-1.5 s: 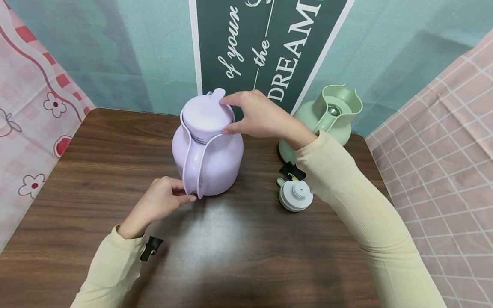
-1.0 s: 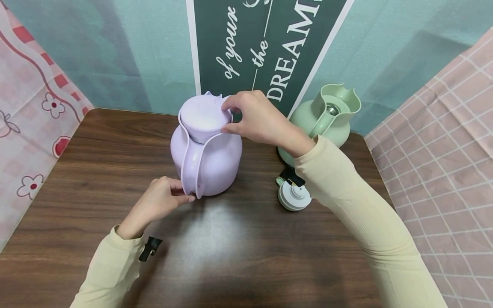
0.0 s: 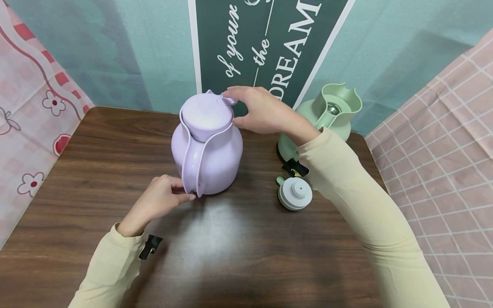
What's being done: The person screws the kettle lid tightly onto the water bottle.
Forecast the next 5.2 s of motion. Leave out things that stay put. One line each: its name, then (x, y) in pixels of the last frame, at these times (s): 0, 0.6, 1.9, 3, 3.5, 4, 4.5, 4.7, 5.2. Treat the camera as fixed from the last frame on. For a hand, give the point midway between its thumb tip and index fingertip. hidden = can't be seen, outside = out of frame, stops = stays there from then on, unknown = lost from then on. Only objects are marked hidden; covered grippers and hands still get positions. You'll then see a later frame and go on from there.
right hand: (231, 106) (233, 112) (236, 120) (233, 126) (235, 127) (238, 129) (238, 128) (237, 129) (233, 132)

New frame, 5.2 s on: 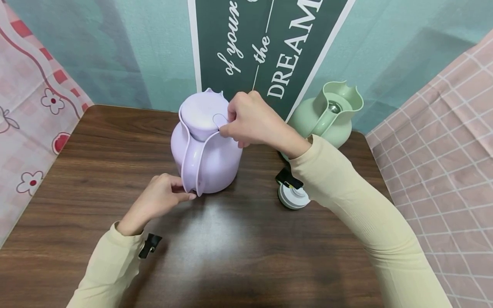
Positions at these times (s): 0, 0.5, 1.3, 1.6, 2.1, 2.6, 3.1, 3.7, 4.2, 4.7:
right hand: (234, 130) (232, 132) (225, 134) stops

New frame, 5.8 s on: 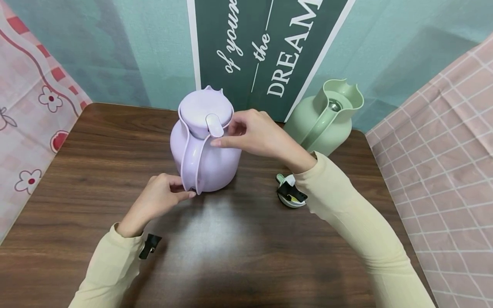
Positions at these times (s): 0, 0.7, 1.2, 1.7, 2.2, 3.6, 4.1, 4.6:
right hand: (228, 143) (244, 163) (239, 169) (236, 171) (233, 168) (234, 170) stops

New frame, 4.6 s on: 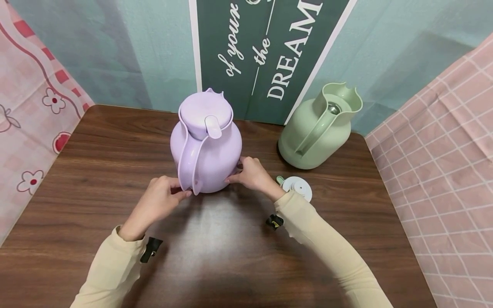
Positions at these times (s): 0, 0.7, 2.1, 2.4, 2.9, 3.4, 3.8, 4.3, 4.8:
purple kettle lid: (205, 110) (200, 108) (176, 97) (173, 95) (168, 94) (164, 93) (162, 92) (159, 91) (156, 89)
purple thermos kettle: (206, 153) (202, 151) (182, 140) (180, 140) (177, 139) (173, 137) (172, 136) (169, 135) (167, 134)
left hand: (193, 195) (189, 192) (169, 180) (167, 178) (164, 176) (160, 174) (156, 173) (154, 172) (152, 171)
right hand: (232, 174) (228, 171) (211, 160) (209, 159) (205, 158) (202, 157) (200, 157) (198, 156) (197, 154)

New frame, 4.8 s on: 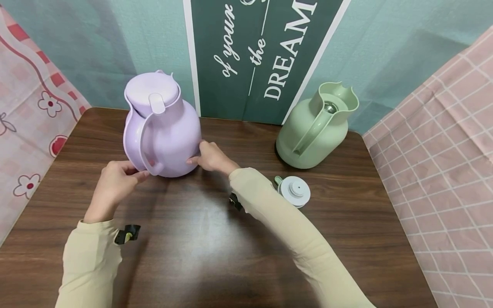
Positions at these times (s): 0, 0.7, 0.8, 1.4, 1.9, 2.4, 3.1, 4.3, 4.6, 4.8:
left hand: (149, 173) (148, 171) (148, 171) (148, 170) (148, 170) (148, 168) (148, 169) (157, 178) (166, 182) (171, 183)
right hand: (194, 155) (193, 150) (193, 150) (193, 150) (194, 149) (195, 146) (194, 148) (213, 163) (219, 166) (225, 165)

